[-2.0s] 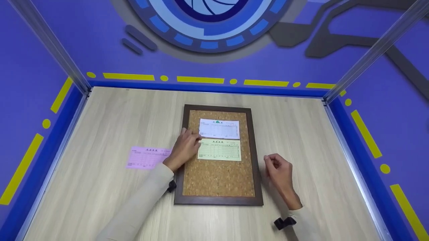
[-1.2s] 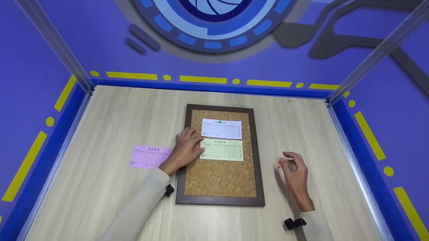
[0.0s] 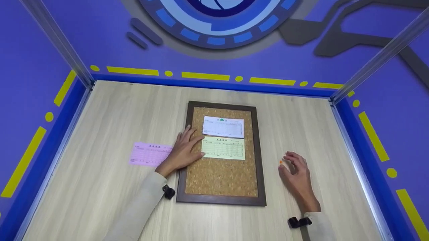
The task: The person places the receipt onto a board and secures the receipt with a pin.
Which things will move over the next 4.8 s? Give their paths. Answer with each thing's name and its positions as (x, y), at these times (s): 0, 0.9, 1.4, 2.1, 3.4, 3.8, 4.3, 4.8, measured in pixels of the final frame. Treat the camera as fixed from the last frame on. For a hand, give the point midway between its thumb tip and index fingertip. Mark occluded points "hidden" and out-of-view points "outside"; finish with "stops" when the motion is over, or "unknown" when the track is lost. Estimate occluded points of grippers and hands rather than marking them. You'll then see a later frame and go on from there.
orange push pin: (282, 162) (280, 161) (281, 161) (282, 160) (254, 141) (246, 139) (240, 138) (235, 138)
right hand: (283, 164) (283, 165) (283, 165) (283, 164) (255, 145) (249, 143) (243, 142) (238, 143)

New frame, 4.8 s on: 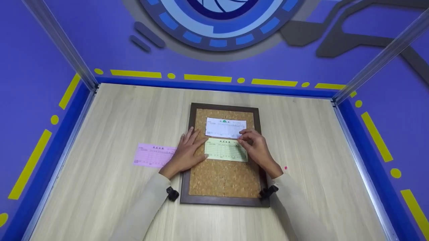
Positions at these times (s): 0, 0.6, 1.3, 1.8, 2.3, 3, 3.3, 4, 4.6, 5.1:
orange push pin: (238, 139) (232, 139) (227, 139) stops
right hand: (241, 144) (235, 144) (230, 142) stops

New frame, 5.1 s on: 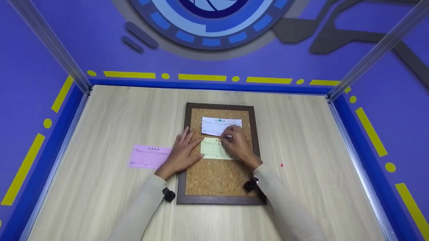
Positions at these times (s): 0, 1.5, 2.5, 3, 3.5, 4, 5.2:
right hand: (224, 141) (237, 139) (251, 144) (254, 146) stops

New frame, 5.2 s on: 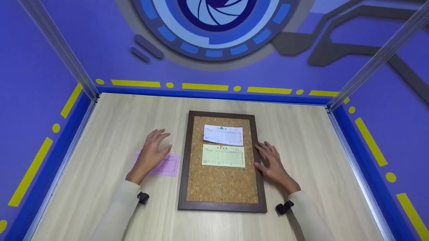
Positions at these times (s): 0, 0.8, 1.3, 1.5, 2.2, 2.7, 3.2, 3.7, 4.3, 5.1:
pink receipt: (161, 165) (161, 165) (161, 165) (161, 165) (155, 162) (155, 161) (152, 159) (151, 159) (153, 157) (154, 153)
left hand: (173, 143) (151, 152) (143, 155) (142, 155) (141, 155) (140, 158) (138, 154) (138, 153) (138, 151) (138, 148)

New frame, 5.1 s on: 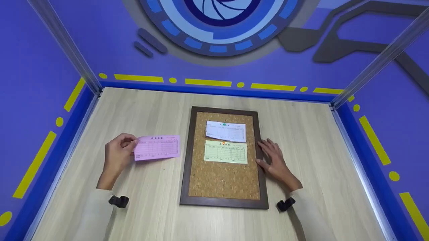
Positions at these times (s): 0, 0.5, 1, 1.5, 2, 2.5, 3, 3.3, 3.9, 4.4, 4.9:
pink receipt: (158, 148) (159, 146) (160, 145) (165, 145) (170, 145) (175, 145) (178, 145) (181, 146) (186, 148) (188, 149) (190, 151)
left hand: (141, 143) (141, 141) (143, 140) (147, 140) (152, 140) (157, 139) (161, 139) (164, 140) (170, 141) (172, 142) (174, 142)
right hand: (259, 153) (259, 153) (259, 153) (259, 153) (260, 152) (260, 151) (249, 152) (236, 156) (219, 159) (212, 158) (213, 161)

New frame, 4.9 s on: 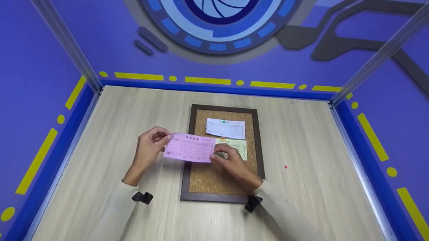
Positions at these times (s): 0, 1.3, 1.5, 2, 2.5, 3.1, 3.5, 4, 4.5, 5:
pink receipt: (190, 148) (216, 152) (219, 154) (225, 160) (226, 166) (225, 170) stops
left hand: (174, 139) (196, 145) (199, 146) (206, 152) (208, 157) (208, 162) stops
right hand: (213, 158) (241, 161) (244, 163) (249, 169) (249, 176) (249, 181) stops

